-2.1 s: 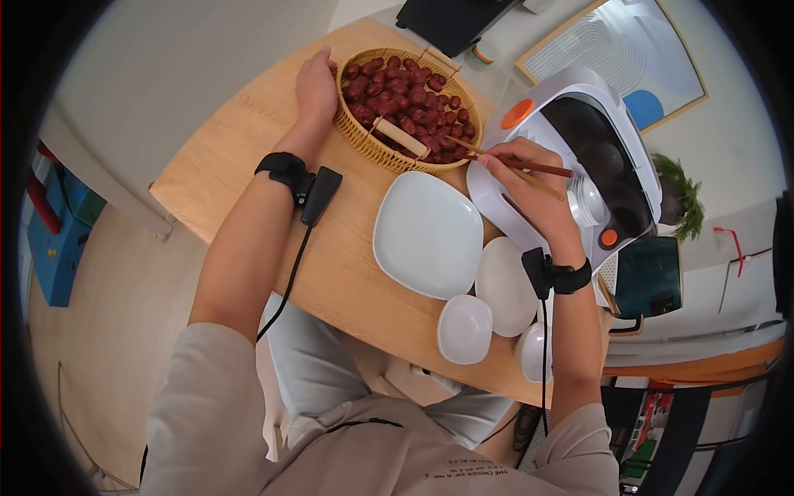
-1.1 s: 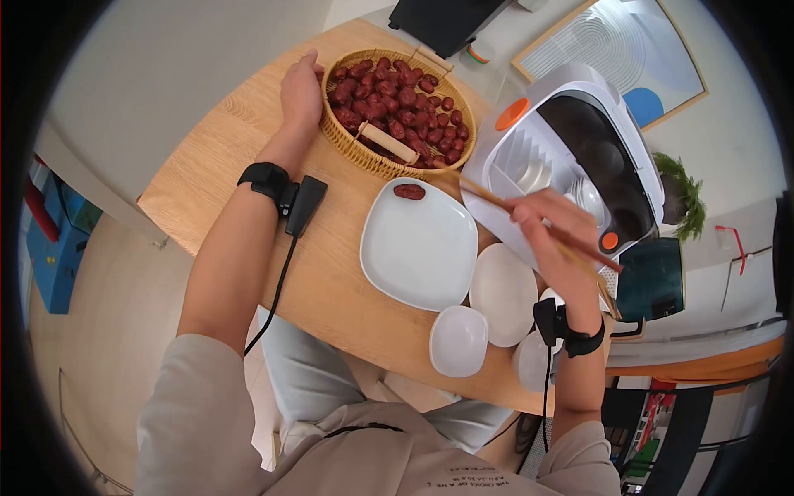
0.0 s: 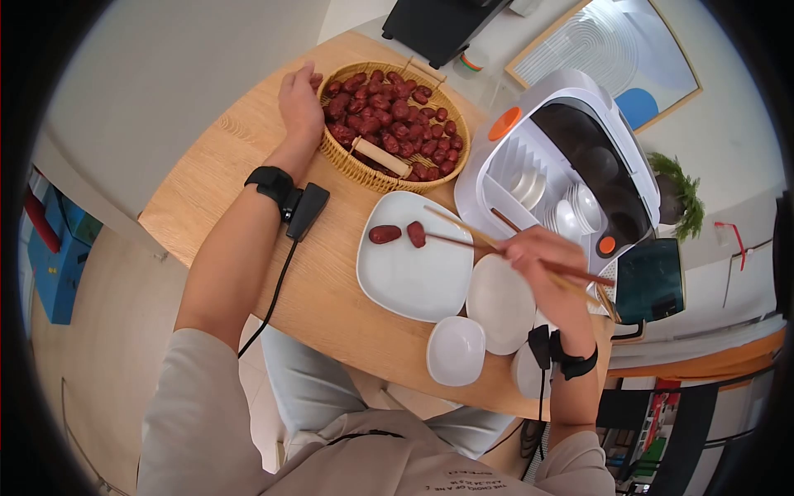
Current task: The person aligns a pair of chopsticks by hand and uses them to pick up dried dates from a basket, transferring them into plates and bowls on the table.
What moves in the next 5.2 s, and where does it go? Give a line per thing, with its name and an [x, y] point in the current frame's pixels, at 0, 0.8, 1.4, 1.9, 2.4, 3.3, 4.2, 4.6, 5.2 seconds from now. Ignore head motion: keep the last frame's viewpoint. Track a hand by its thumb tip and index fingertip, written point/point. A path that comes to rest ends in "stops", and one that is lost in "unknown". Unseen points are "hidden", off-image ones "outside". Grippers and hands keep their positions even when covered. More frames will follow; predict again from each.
pair of wooden chopsticks: [515, 257] [481, 194] [498, 205] [494, 190] [485, 186] [525, 231] [539, 208] [566, 316] [461, 112]
dried red date: hidden hidden hidden hidden [421, 171] [402, 234] stops
dried red date: hidden hidden hidden hidden hidden hidden [453, 145] [496, 283] hidden
right hand: [507, 251]/[499, 246] [467, 185]/[467, 184] [494, 199]/[490, 199] [484, 184]/[479, 182] [474, 181]/[473, 182] [516, 220]/[503, 225] [528, 204]/[531, 201] [561, 307]/[560, 307] [448, 97]/[453, 112]

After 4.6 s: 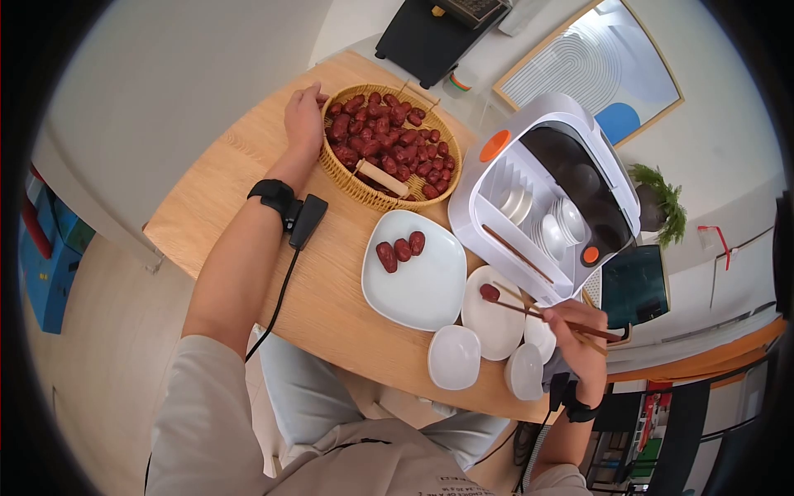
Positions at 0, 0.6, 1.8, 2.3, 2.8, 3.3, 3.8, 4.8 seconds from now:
pair of wooden chopsticks: [555, 320] [458, 137] [488, 176] [550, 332] [527, 256] [468, 161] [516, 218] [498, 192]
dried red date: hidden hidden [428, 139] [493, 296] [485, 288] stops
dried red date: hidden hidden hidden hidden hidden hidden [449, 172] [487, 308]
right hand: [549, 311]/[549, 312] [447, 124]/[449, 137] [486, 167]/[481, 177] [549, 330]/[545, 327] [532, 255]/[528, 250] [456, 146]/[455, 165] [522, 209]/[512, 220] [488, 185]/[488, 192]

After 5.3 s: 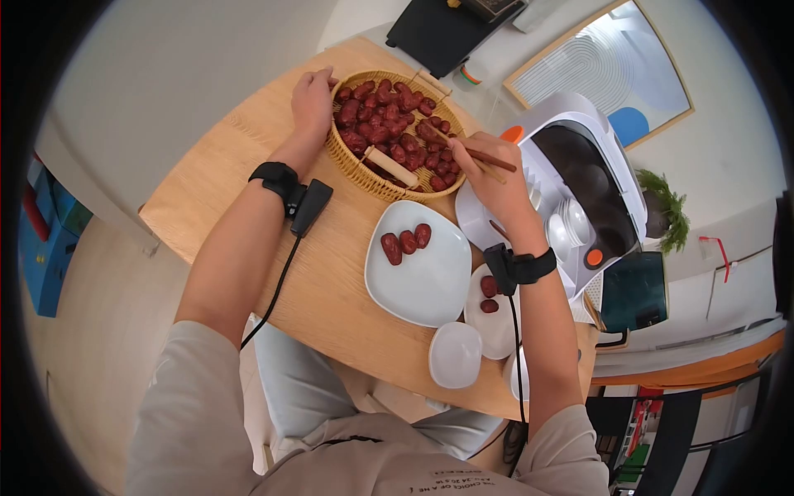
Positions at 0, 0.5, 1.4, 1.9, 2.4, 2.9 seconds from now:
pair of wooden chopsticks: [471, 151] [552, 366] [560, 227] [529, 184] [501, 181] [575, 225]
dried red date: [427, 130] [476, 321] [460, 341] stops
right hand: [453, 146]/[454, 145] [556, 376]/[554, 362] [550, 214]/[549, 213] [515, 169]/[513, 178] [480, 169]/[481, 173] [572, 222]/[563, 210]

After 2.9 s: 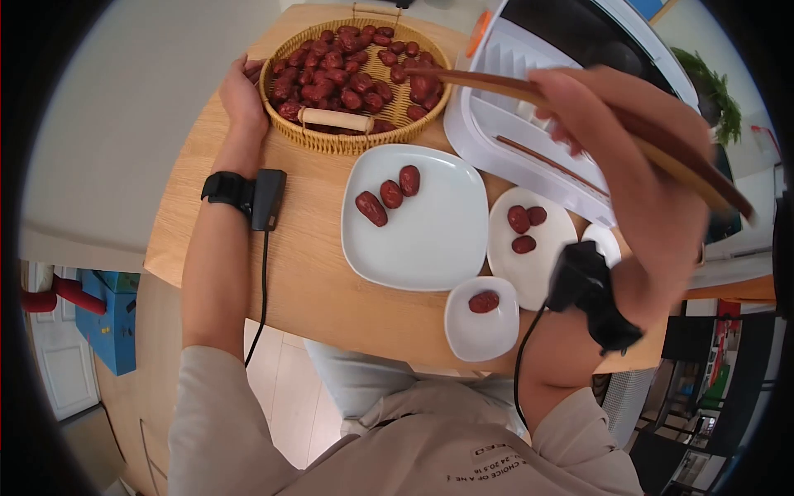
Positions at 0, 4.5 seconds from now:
dried red date: [424, 82] [473, 337]

